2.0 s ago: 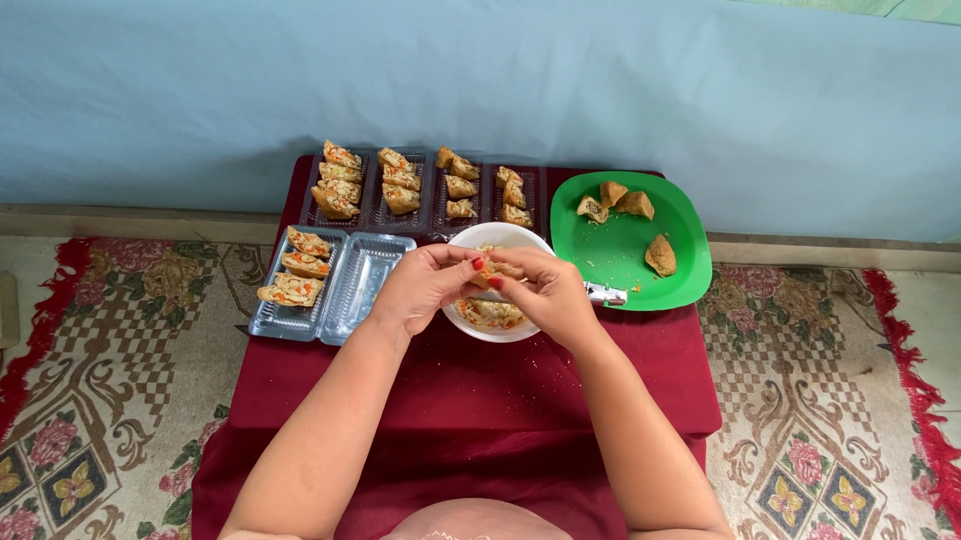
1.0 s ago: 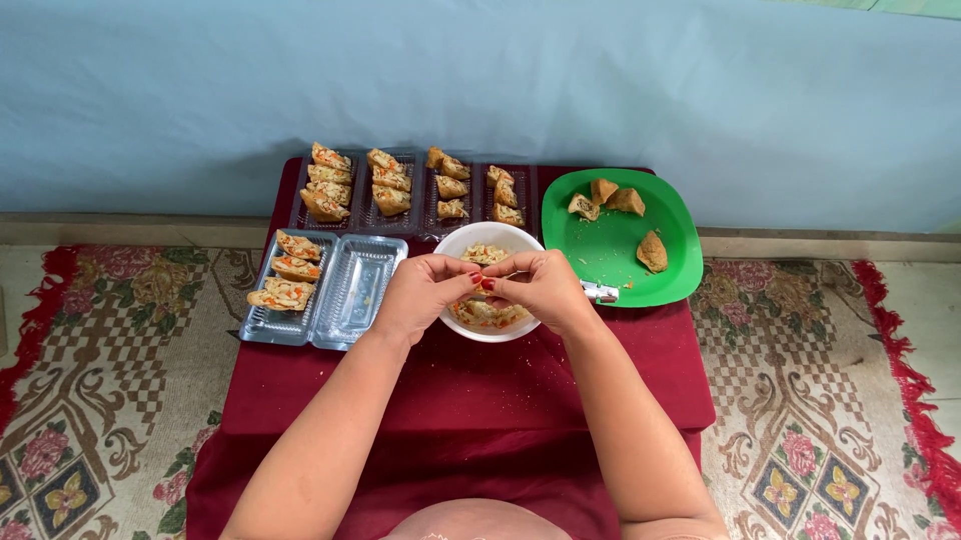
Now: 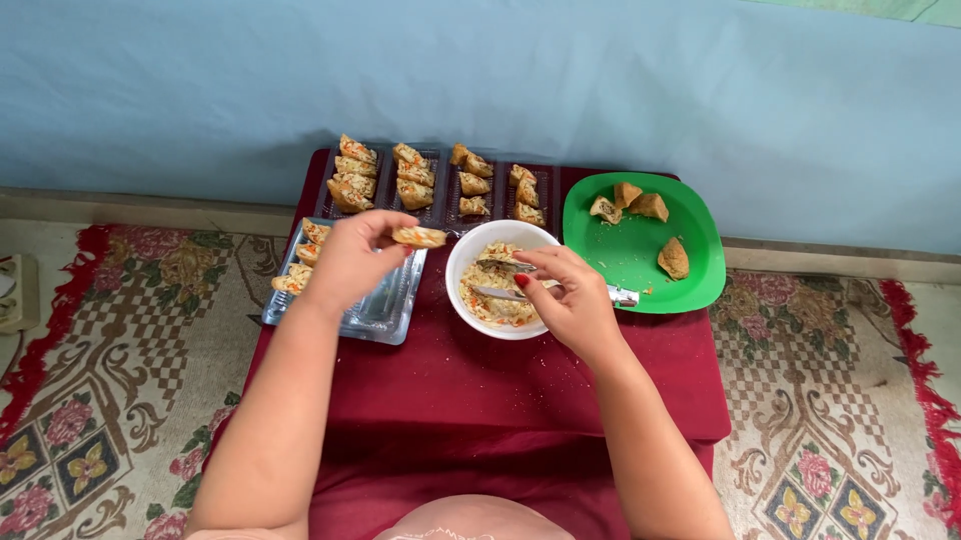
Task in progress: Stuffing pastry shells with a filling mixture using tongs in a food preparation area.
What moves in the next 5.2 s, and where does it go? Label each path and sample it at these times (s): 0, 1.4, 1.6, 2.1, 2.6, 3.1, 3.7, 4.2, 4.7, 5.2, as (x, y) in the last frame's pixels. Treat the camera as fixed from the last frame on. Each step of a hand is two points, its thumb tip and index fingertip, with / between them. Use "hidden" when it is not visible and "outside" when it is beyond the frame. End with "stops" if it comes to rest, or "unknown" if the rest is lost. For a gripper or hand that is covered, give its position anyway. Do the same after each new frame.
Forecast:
metal tongs: (553, 287) (553, 287) (553, 287) (553, 287) (553, 287) (544, 294) (540, 270) (540, 256) (549, 280) (567, 254)
stuffed pastry shell: (420, 237) (393, 247) stops
left hand: (404, 256)/(414, 220) (396, 325)/(390, 301) (402, 350)/(397, 327) (414, 344)/(406, 323) (427, 309)/(429, 309) (458, 264)/(446, 240) (559, 399)/(558, 398) (561, 372)/(580, 368) (555, 399)/(582, 366) (561, 341)/(568, 329)
right hand: (521, 277)/(516, 253) (536, 334)/(530, 324) (534, 351)/(533, 340) (540, 337)/(537, 330) (545, 333)/(545, 325) (570, 301)/(545, 294) (560, 297)/(566, 270) (559, 279)/(568, 259) (580, 291)/(558, 267) (594, 272)/(581, 238)

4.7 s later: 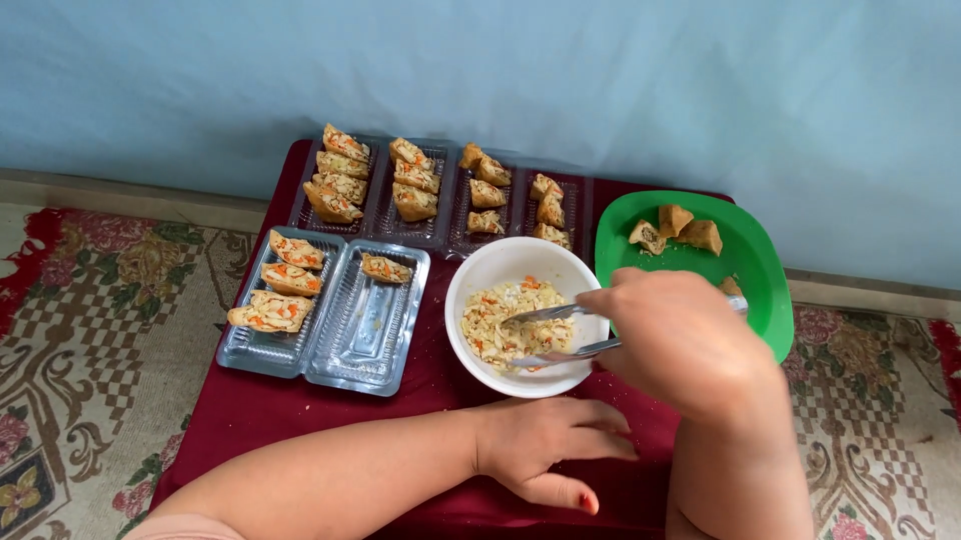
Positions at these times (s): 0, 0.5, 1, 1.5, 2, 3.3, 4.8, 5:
metal tongs: (583, 330) (609, 298) (554, 298) (609, 310) (582, 305) (600, 318) (538, 319) (589, 341)
left hand: (590, 502)/(626, 457) (602, 424)/(613, 411) (607, 424)/(606, 409) (466, 262)/(469, 222) (457, 274)/(480, 230) (478, 270)/(479, 267) (462, 262)/(478, 243) (466, 266)/(483, 249)
right hand: (625, 351)/(595, 314) (646, 329)/(630, 281) (585, 316)/(572, 287) (658, 340)/(661, 328) (607, 343)/(619, 318) (621, 347)/(661, 349) (578, 341)/(570, 310) (636, 368)/(610, 329)

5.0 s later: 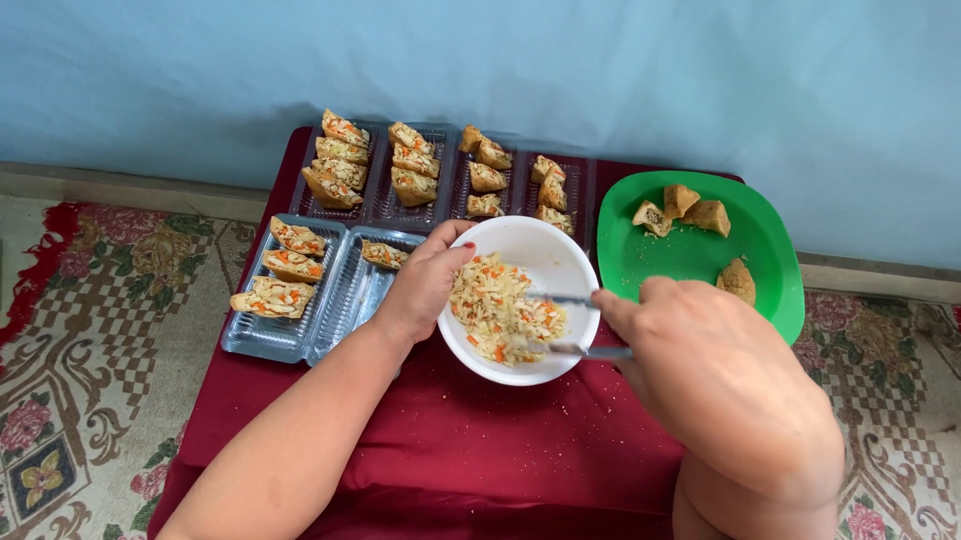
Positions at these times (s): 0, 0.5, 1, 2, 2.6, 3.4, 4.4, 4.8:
metal tongs: (592, 327) (617, 310) (627, 313) (608, 288) (600, 282) (623, 304) (606, 297) (601, 286)
left hand: (467, 252)/(485, 235) (474, 263)/(464, 217) (516, 303)/(519, 310) (482, 263)/(479, 244) (481, 264)/(481, 227) (497, 331)/(513, 322) (478, 267)/(488, 247) (480, 267)/(486, 228)
right hand: (639, 355)/(613, 315) (672, 350)/(649, 303) (679, 342)/(669, 332) (656, 323)/(640, 273) (655, 321)/(632, 270) (681, 330)/(649, 290) (661, 331)/(631, 271) (661, 312)/(631, 268)

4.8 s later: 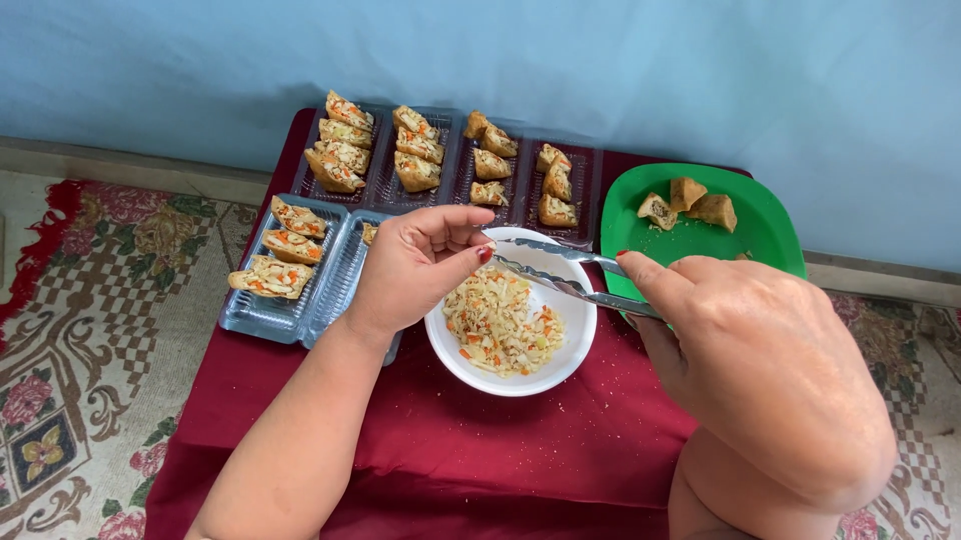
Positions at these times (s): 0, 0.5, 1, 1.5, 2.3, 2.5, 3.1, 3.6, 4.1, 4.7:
metal tongs: (607, 280) (613, 287) (602, 289) (622, 299) (615, 301) (615, 299) (648, 301) (647, 301) (632, 300) (618, 294)
left hand: (483, 258)/(490, 219) (478, 261)/(492, 221) (481, 271)/(497, 218) (483, 288)/(491, 293) (485, 275)/(499, 266) (481, 269)/(502, 234) (508, 296)/(504, 301) (511, 285)/(526, 270) (498, 271)/(497, 245) (495, 277)/(492, 233)
right hand: (668, 308)/(639, 262) (677, 318)/(641, 274) (662, 310)/(628, 274) (691, 334)/(653, 288) (681, 334)/(642, 283) (690, 341)/(647, 281) (712, 335)/(675, 278) (711, 343)/(669, 290) (700, 342)/(664, 285) (686, 316)/(645, 283)

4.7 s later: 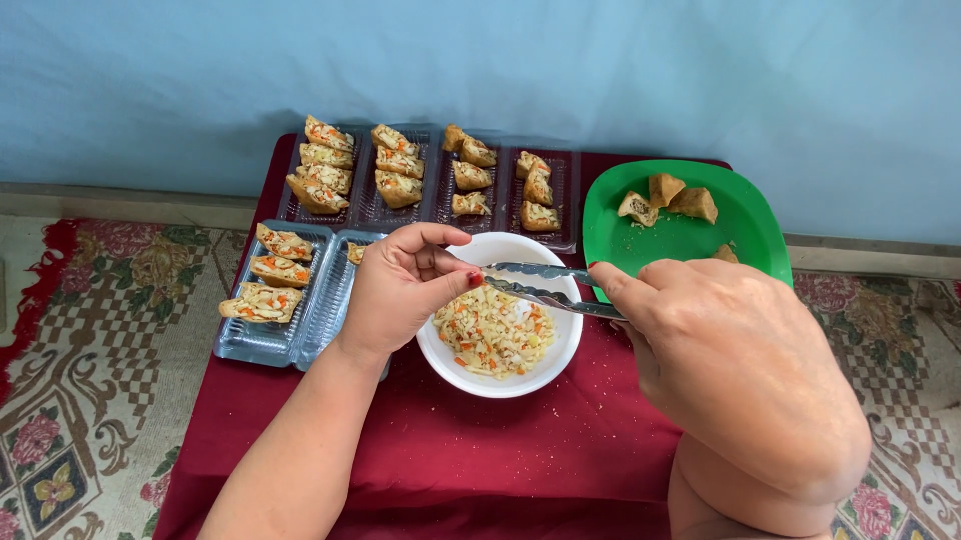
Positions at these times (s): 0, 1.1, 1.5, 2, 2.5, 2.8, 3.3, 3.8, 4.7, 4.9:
metal tongs: (586, 293) (598, 362) (698, 275) (697, 202) (624, 225) (572, 256) (572, 275) (551, 334) (562, 281) (590, 291)
golden fried pastry shell: (725, 255) (725, 255) (725, 255) (704, 244) (600, 294) (543, 328) (462, 261) (478, 216) stops
left hand: (472, 283)/(465, 241) (492, 309)/(490, 283) (458, 316)/(469, 268) (448, 350)/(468, 290) (514, 333)/(514, 306) (531, 337)/(560, 315) (476, 300)/(455, 234) (483, 249)/(468, 188) (476, 239)/(462, 188) (482, 253)/(469, 191)
right hand: (653, 309)/(612, 280) (625, 409)/(623, 357) (700, 345)/(723, 290) (714, 259)/(732, 227) (625, 304)/(630, 251) (568, 319)/(565, 275) (605, 323)/(589, 286) (598, 360)/(572, 316) (612, 306)/(600, 288) (655, 312)/(629, 286)

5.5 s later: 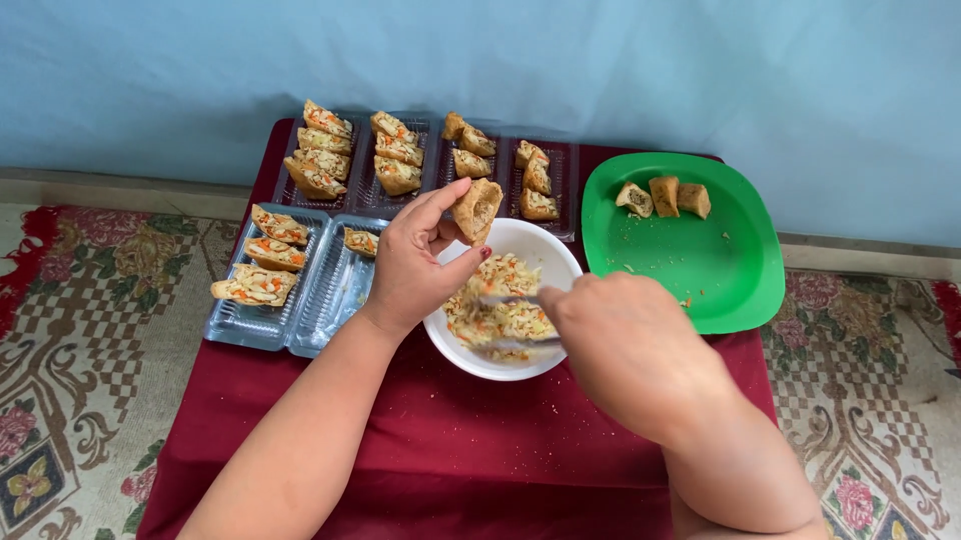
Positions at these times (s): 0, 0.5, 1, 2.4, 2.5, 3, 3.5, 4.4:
metal tongs: (533, 320) (559, 298) (561, 297) (622, 297) (603, 308) (669, 264) (542, 284) (567, 292)
golden fried pastry shell: (476, 210) (476, 210) (476, 210) (490, 226) (490, 227) (485, 231) (481, 226) (468, 211)
left hand: (480, 252)/(469, 184) (480, 251)/(470, 184) (481, 251)/(478, 191) (480, 268)/(489, 200) (482, 269)/(488, 200) (490, 269)/(485, 202) (487, 266)/(481, 200) (482, 248)/(462, 183)
right hand: (586, 330)/(569, 310) (615, 312)/(590, 293) (614, 315)/(594, 300) (703, 339)/(652, 276) (678, 339)/(637, 296) (589, 292)/(586, 317) (602, 280)/(602, 305) (635, 331)/(597, 259)

